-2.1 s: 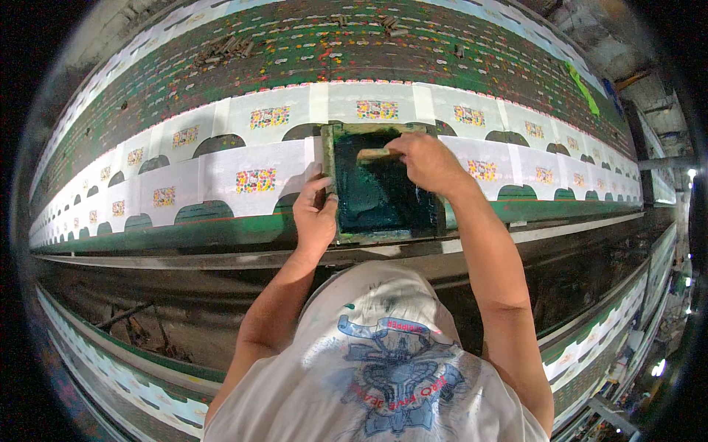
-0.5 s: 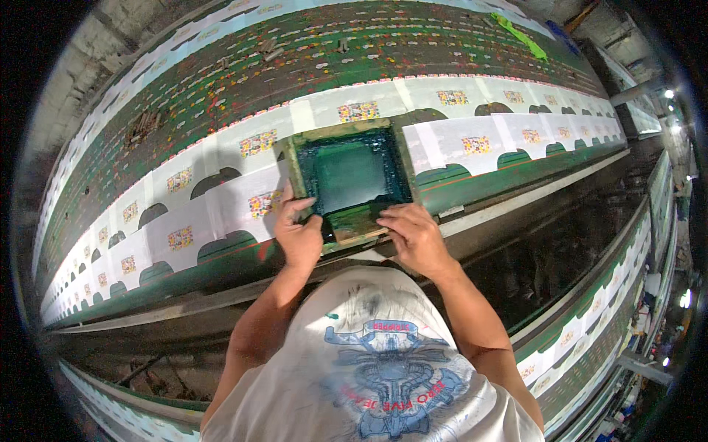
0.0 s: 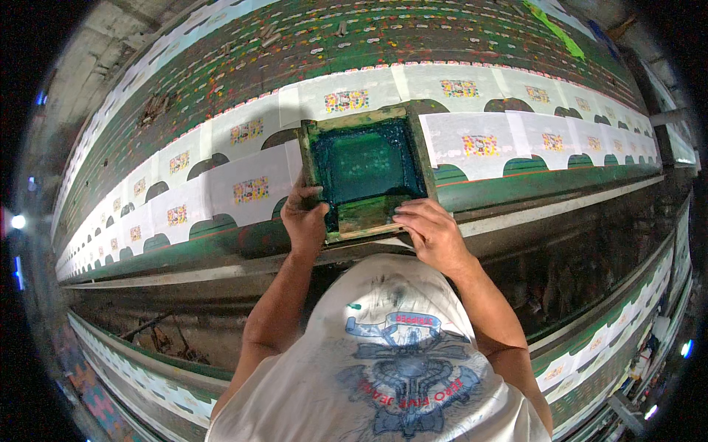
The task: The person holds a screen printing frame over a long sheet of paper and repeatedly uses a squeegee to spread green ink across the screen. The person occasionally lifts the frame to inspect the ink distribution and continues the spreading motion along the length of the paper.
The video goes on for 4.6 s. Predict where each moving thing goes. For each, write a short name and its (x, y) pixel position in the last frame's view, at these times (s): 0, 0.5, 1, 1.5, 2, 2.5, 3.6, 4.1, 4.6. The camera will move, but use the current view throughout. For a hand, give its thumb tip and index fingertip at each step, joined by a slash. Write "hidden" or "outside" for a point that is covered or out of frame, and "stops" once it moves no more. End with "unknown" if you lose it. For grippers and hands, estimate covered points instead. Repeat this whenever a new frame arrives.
wooden screen printing frame: (366, 171) (364, 171) (373, 175) (372, 176) (371, 174) (366, 172) (481, 153) stops
wooden squeegee: (367, 215) (365, 214) (366, 175) (360, 156) (368, 214) (367, 214) (485, 195) (488, 189) (488, 184)
left hand: (323, 205)/(317, 192) (323, 205)/(318, 195) (329, 200)/(326, 179) (328, 200)/(328, 184) (329, 199)/(325, 179) (331, 206)/(330, 187) (436, 183)/(437, 167) (438, 179)/(441, 169) (438, 186)/(437, 170)
right hand: (410, 229)/(396, 217) (406, 226)/(389, 213) (401, 172)/(383, 163) (394, 157)/(369, 146) (398, 222)/(376, 204) (401, 227)/(385, 212) (515, 206)/(509, 193) (519, 199)/(512, 183) (514, 180)/(500, 175)

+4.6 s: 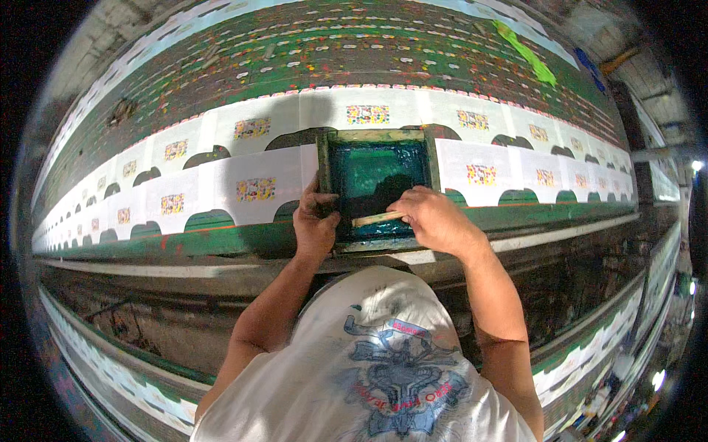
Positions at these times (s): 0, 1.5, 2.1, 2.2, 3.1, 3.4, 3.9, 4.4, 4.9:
wooden screen printing frame: (382, 188) (382, 185) (379, 187) (378, 185) (481, 176) (483, 178) (483, 181) (479, 179) (475, 176)
wooden squeegee: (378, 220) (373, 228) (370, 228) (370, 228) (482, 217) (484, 216) (488, 212) (481, 217) (477, 161)
left hand: (335, 216)/(334, 200) (332, 203)/(331, 191) (334, 214)/(333, 192) (333, 214)/(333, 194) (436, 201)/(437, 185) (437, 198)/(438, 185) (444, 195)/(446, 189) (435, 197)/(435, 182) (435, 194)/(439, 186)
right hand: (412, 217)/(395, 210) (405, 236)/(386, 220) (404, 242)/(386, 224) (402, 240)/(388, 224) (509, 225)/(504, 215) (510, 224)/(506, 215) (515, 221)/(510, 208) (502, 223)/(494, 213) (501, 167)/(486, 158)

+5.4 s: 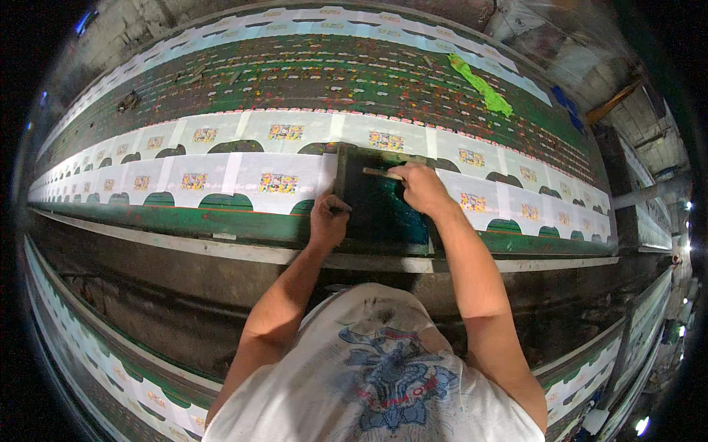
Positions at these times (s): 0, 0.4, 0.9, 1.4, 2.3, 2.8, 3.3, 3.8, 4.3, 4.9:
wooden screen printing frame: (385, 199) (386, 197) (385, 193) (449, 201) (473, 208) (462, 209) (470, 212) (465, 212) (490, 207) (527, 217)
wooden squeegee: (383, 173) (380, 213) (377, 230) (450, 238) (477, 239) (472, 229) (469, 185) (467, 227) (490, 235) (530, 244)
left hand: (342, 213)/(343, 208) (344, 216)/(345, 211) (340, 216)/(341, 211) (406, 221)/(408, 217) (424, 226)/(426, 217) (426, 224)/(429, 219) (432, 226)/(436, 223) (431, 228)/(436, 224) (451, 225)/(455, 222) (493, 232)/(497, 227)
right hand: (410, 183)/(392, 172) (409, 226)/(389, 210) (400, 243)/(392, 228) (471, 248)/(467, 237) (497, 250)/(493, 239) (491, 230)/(485, 226) (489, 192)/(476, 182) (490, 235)/(474, 222) (502, 244)/(503, 233) (542, 252)/(541, 245)

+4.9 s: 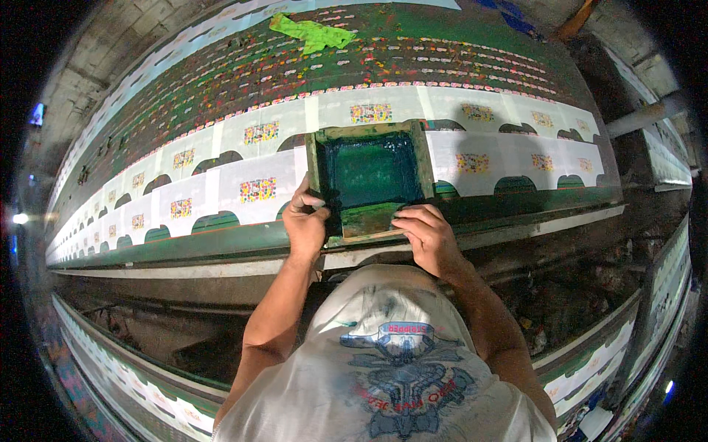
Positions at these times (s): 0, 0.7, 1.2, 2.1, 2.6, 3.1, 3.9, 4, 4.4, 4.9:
wooden screen printing frame: (370, 180) (375, 179) (375, 181) (374, 184) (370, 179) (453, 171) (475, 170) (475, 170) (468, 176) (475, 174)
wooden squeegee: (371, 223) (369, 218) (372, 196) (367, 198) (366, 221) (458, 211) (482, 204) (482, 204) (477, 202) (470, 146)
left hand: (325, 212)/(319, 207) (325, 213)/(318, 207) (336, 210)/(331, 207) (333, 208)/(331, 203) (330, 214)/(328, 203) (404, 204)/(406, 195) (421, 199)/(421, 193) (422, 198)/(422, 193) (424, 195)/(428, 185) (429, 191)/(431, 177)
right hand: (408, 230)/(396, 221) (408, 227)/(390, 215) (402, 192)/(385, 185) (400, 202)/(378, 191) (394, 232)/(384, 217) (484, 222)/(480, 209) (512, 212)/(504, 203) (511, 212)/(503, 202) (503, 200)/(489, 192) (494, 151)/(476, 139)

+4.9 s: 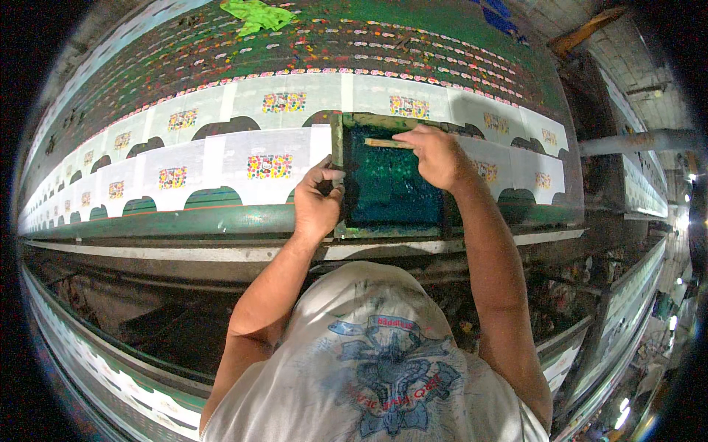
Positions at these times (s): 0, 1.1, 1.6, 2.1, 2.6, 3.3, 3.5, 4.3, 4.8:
wooden screen printing frame: (393, 176) (400, 173) (479, 175) (482, 175) (482, 178) (479, 181) (481, 180) stops
wooden squeegee: (389, 144) (401, 216) (482, 213) (489, 212) (488, 215) (484, 168) (483, 147) (483, 210) (485, 214)
left hand: (337, 190)/(340, 175) (345, 205)/(349, 186) (428, 200)/(437, 184) (428, 200)/(434, 187) (427, 200)/(433, 190) (438, 193)/(443, 177) (441, 194)/(447, 181) (444, 197)/(448, 186) (438, 204)/(446, 185)
right hand: (418, 152)/(398, 137) (426, 225)/(424, 211) (500, 220)/(501, 211) (508, 219)/(508, 211) (508, 223)/(504, 212) (504, 174)/(494, 165) (503, 157)/(491, 142) (509, 214)/(491, 202) (504, 224)/(499, 214)

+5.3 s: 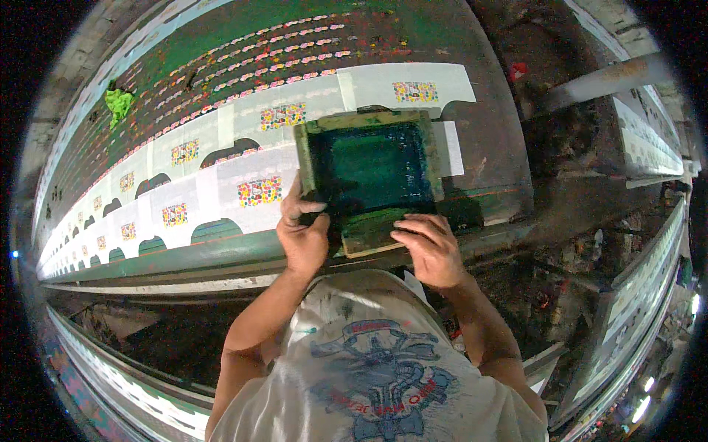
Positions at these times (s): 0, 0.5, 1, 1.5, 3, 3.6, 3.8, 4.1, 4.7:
wooden screen printing frame: (370, 176) (392, 178) (395, 176) (396, 176) (397, 179) (349, 177) (289, 203) (227, 243) (215, 279)
wooden squeegee: (373, 232) (396, 231) (397, 225) (399, 228) (397, 234) (373, 245) (321, 265) (263, 296) (246, 328)
left hand: (323, 217)/(321, 209) (343, 216)/(341, 209) (347, 215)/(346, 210) (350, 216)/(348, 208) (350, 212)/(347, 188) (311, 235)/(295, 227) (260, 266)/(236, 264) (213, 308)/(194, 304) (216, 336)/(199, 330)
right hand: (409, 242)/(394, 234) (427, 245)/(416, 235) (433, 231)/(419, 219) (431, 234)/(414, 220) (416, 252)/(406, 228) (469, 192)/(465, 172) (422, 178)/(405, 168) (307, 237)/(297, 230) (261, 293)/(252, 263)

